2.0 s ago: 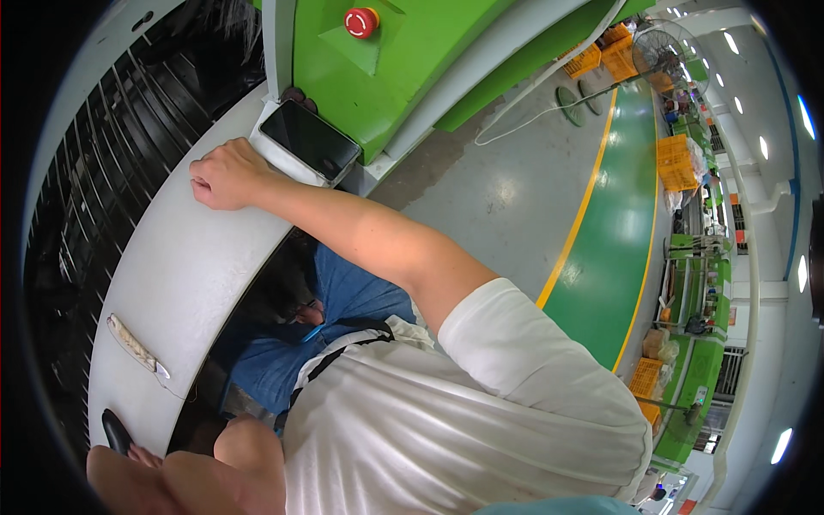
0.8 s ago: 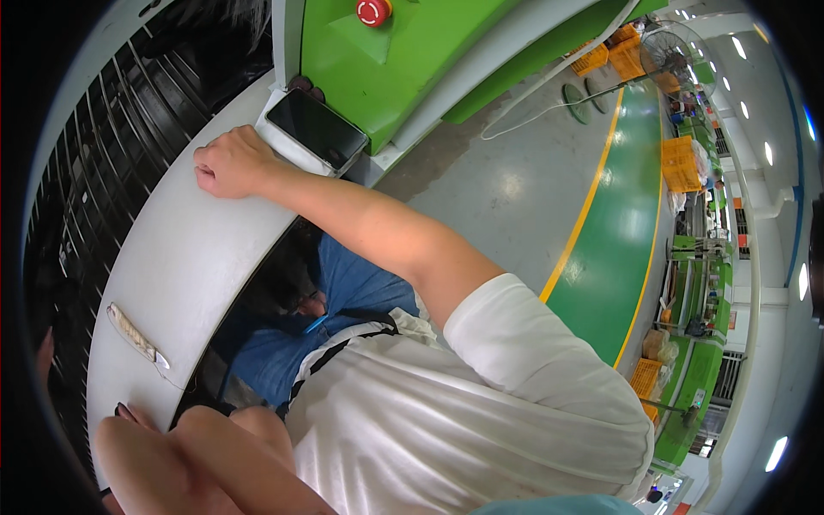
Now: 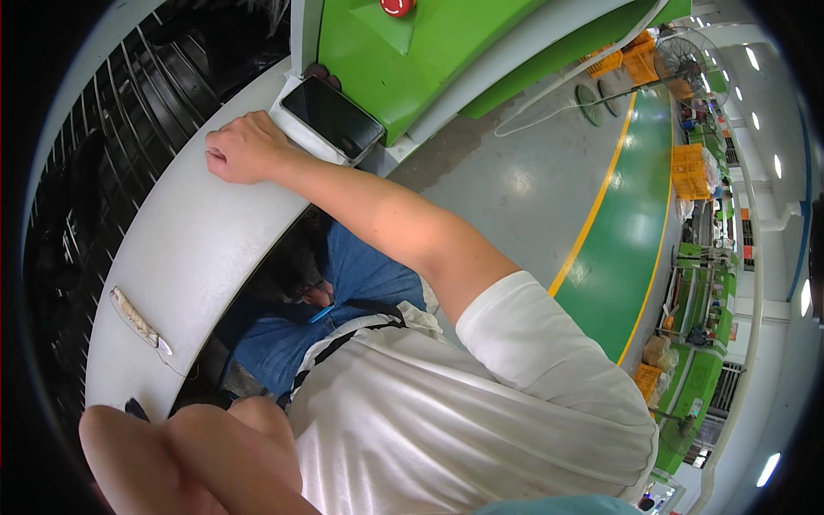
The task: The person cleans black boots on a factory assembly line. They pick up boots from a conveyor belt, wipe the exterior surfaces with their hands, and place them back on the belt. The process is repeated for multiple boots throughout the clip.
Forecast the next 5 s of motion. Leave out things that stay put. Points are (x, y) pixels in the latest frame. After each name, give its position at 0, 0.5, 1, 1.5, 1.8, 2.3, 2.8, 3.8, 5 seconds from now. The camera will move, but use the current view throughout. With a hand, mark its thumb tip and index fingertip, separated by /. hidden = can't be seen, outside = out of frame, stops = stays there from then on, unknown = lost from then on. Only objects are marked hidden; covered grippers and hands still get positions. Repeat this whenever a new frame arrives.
right hand: (215, 155)/(227, 157) (224, 149)/(232, 147) (232, 139)/(248, 138) (232, 138)/(250, 137) (232, 140)/(251, 137) (235, 137)/(252, 132) (238, 135)/(255, 133) (273, 122)/(290, 121) unknown

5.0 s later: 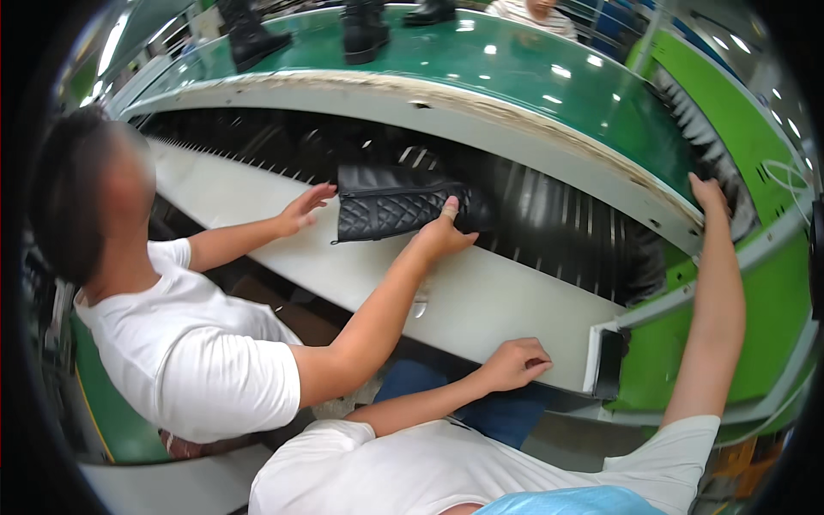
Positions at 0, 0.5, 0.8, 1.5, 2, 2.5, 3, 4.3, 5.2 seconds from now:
black tall boot with buckles: hidden hidden hidden (636, 275) (584, 249) (601, 272) (550, 292) (558, 387) (559, 341)
black rubber boot sole: hidden (654, 99) (624, 90) (529, 71) stops
left hand: (549, 366)/(549, 363) (552, 361)/(552, 358) (551, 354)/(551, 352) (613, 295)/(614, 287) (567, 210)/(560, 211) (602, 229)/(595, 227) (597, 198)/(582, 193) (617, 337)/(622, 328) (514, 279)/(513, 272)
right hand: (693, 174)/(715, 180) (658, 112)/(674, 121) (661, 121)/(668, 139) (692, 158)/(691, 173) (685, 157)/(684, 168) (682, 206)/(675, 207) (686, 342)/(676, 332) (634, 350)/(618, 334) (685, 147)/(686, 152)

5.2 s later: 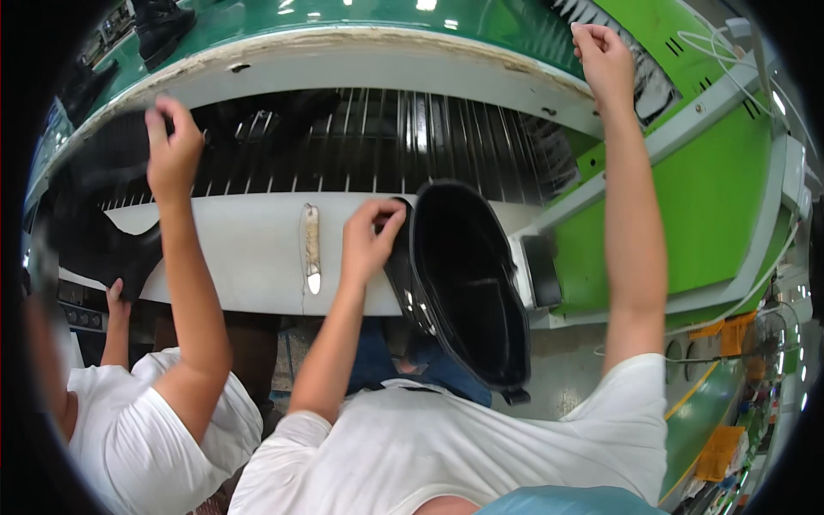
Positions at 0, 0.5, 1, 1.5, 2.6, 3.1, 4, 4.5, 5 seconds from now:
black tall boot with buckles: (457, 283) (457, 283) (457, 283) (457, 283) (471, 310) (503, 325) (504, 331) (511, 330) (514, 342)
black rubber boot sole: hidden hidden (573, 14) (545, 25) (350, 229) (381, 256) (403, 249) stops
left hand: (401, 214)/(398, 207) (396, 242)/(394, 238) (377, 235)/(376, 233) unknown
right hand: (573, 24)/(575, 31) (648, 78)/(656, 82) (584, 18)/(592, 22) outside (470, 214)/(434, 231) (579, 267)/(532, 296) (511, 270)/(470, 248) (518, 271)/(467, 259) (516, 276)/(455, 280)

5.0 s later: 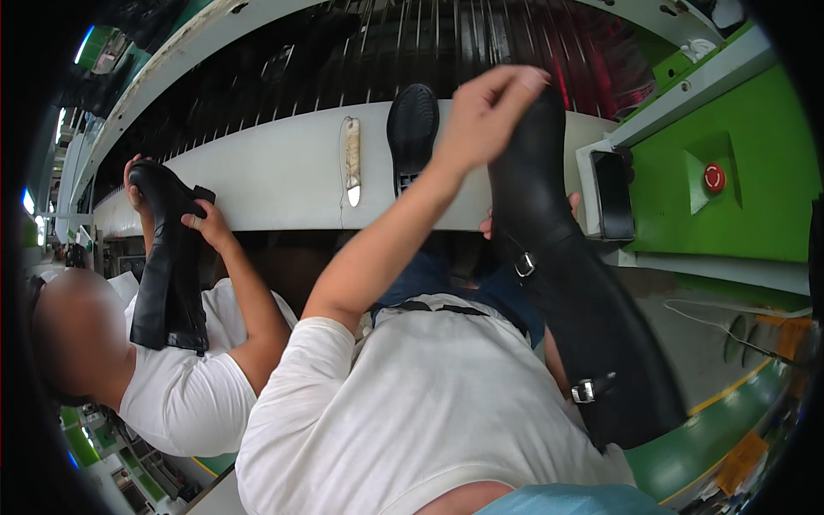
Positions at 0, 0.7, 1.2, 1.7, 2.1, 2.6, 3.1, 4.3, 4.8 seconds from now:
black tall boot with buckles: (560, 270) (517, 275) (483, 281) (473, 293) (474, 296) (478, 297) (488, 306) (503, 322) (507, 313)
black rubber boot sole: (412, 135) (440, 135) (424, 98) (426, 104) (427, 105) (435, 104) (452, 107) (477, 114) (449, 108)
left hand: (539, 85)/(531, 69) (461, 65)/(469, 50) (477, 140)/(463, 75) (482, 150)/(464, 85) (481, 153)/(463, 89) (486, 155)/(468, 89) (503, 168)/(488, 95) (525, 188)/(509, 106) (506, 190)/(481, 95)
right hand: (576, 190)/(500, 189) (556, 206)/(491, 185) (524, 216)/(472, 188) (532, 229)/(466, 197) (531, 229)/(464, 198) (537, 235)/(470, 192) (559, 240)/(476, 195) (558, 257)/(485, 193) (512, 218)/(493, 195)

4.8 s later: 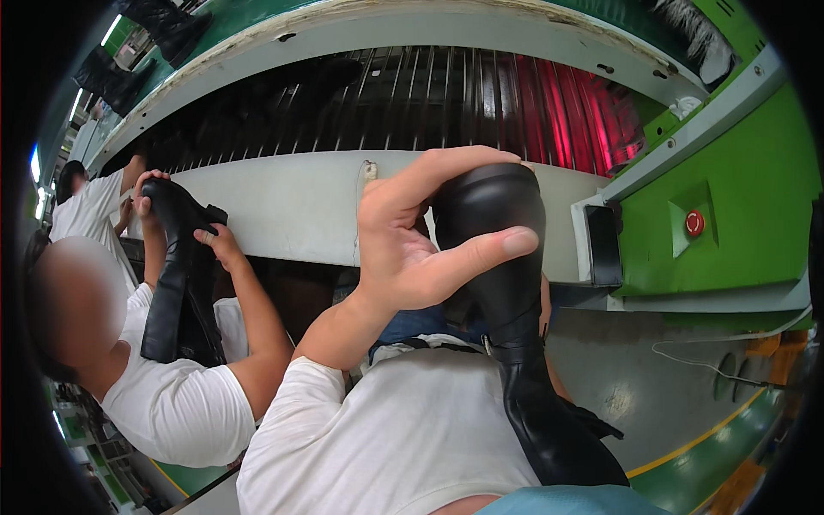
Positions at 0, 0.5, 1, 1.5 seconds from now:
black tall boot with buckles: (518, 341) (543, 337) stops
black rubber boot sole: (489, 173) (508, 232) (501, 228) (499, 236)
left hand: (525, 240)/(512, 164) (474, 291)/(470, 202) (463, 288)/(469, 223) (443, 259)/(462, 234)
right hand: (515, 266)/(497, 245) (587, 267)/(595, 252) (571, 265)/(579, 243) (568, 270)/(571, 250)

